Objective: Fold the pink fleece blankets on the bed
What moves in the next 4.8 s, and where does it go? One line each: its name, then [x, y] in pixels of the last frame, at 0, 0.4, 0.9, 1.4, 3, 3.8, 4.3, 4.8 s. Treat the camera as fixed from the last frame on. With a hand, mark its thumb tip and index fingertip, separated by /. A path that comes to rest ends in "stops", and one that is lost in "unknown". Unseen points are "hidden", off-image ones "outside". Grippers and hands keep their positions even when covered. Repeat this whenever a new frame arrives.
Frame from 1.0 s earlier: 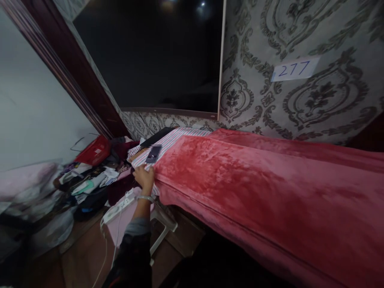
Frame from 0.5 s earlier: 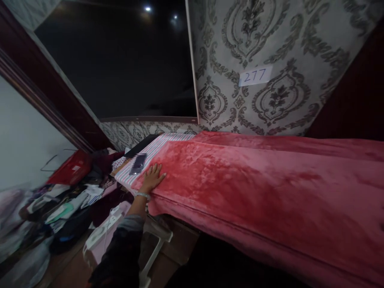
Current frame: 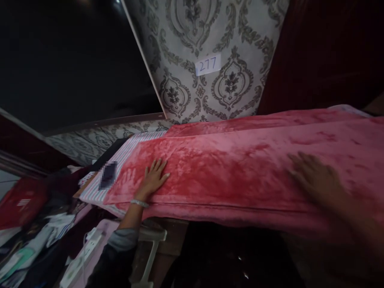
left hand: [167, 174]/[165, 162] [166, 175]/[164, 164] [208, 183]/[206, 168] [207, 183]/[205, 168] [205, 178]/[203, 166] [205, 178]/[204, 167] unknown
right hand: [291, 173]/[287, 158] [265, 185]/[260, 169] [226, 182]/[222, 169] [212, 183]/[210, 168] outside [258, 161]/[253, 149] outside [375, 139]/[378, 136]

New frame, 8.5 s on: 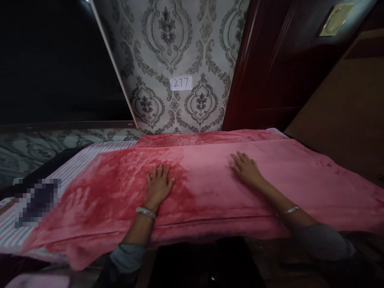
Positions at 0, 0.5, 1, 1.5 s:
left hand: [172, 178]/[167, 167] [214, 204]/[209, 184] [138, 196]/[137, 182] [99, 187]/[93, 181]
right hand: [232, 164]/[232, 156] [212, 181]/[209, 170] stops

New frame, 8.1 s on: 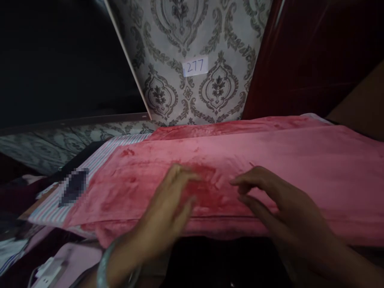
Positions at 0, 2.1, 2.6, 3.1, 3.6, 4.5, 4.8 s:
pink fleece blanket: [243, 172] [243, 172] [243, 172] [243, 172] [243, 172] [243, 172] [207, 192]
left hand: [192, 196]/[202, 187] [126, 151]/[124, 150] [171, 155]/[172, 147] [185, 151]/[185, 143] [170, 150]/[165, 144] [118, 188]/[114, 180] [78, 214]/[77, 210]
right hand: [245, 196]/[230, 191] [209, 173]/[206, 162] [208, 171]/[204, 161] [207, 169]/[204, 158] [210, 164]/[208, 153] [215, 163]/[210, 155] [215, 165]/[212, 158]

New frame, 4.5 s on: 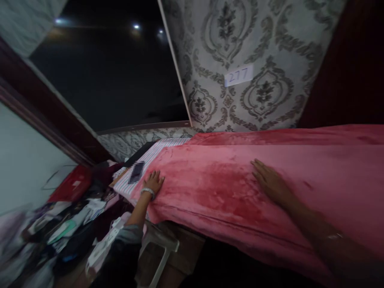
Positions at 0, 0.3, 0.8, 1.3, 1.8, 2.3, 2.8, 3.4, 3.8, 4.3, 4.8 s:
pink fleece blanket: [282, 192] [260, 185] [258, 183] [256, 182] [277, 186] [300, 187] [296, 189] [299, 188] [302, 189] [314, 194] [307, 188]
left hand: [163, 178]/[160, 171] [139, 190]/[138, 187] unknown
right hand: [254, 172]/[249, 163] [255, 175]/[251, 166] [254, 177]/[251, 167] [254, 175]/[250, 167] [252, 174]/[248, 165] [252, 170]/[247, 162] [235, 153]/[238, 147] [239, 145]/[240, 146] [243, 142]/[244, 147] [247, 149]/[247, 147] [249, 147]/[251, 139]

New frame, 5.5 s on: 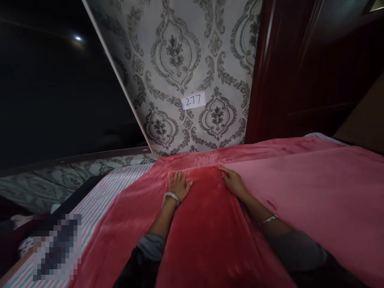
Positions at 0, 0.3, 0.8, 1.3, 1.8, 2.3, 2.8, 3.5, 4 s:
pink fleece blanket: [267, 208] [270, 208] [283, 212] stops
right hand: [223, 174]/[217, 169] [224, 174]/[217, 169] [212, 182]/[213, 166] [207, 180]/[207, 169] [206, 180]/[209, 169] [214, 179]/[214, 167] [247, 235]/[239, 204] [255, 259]/[245, 219] [265, 258]/[249, 231]

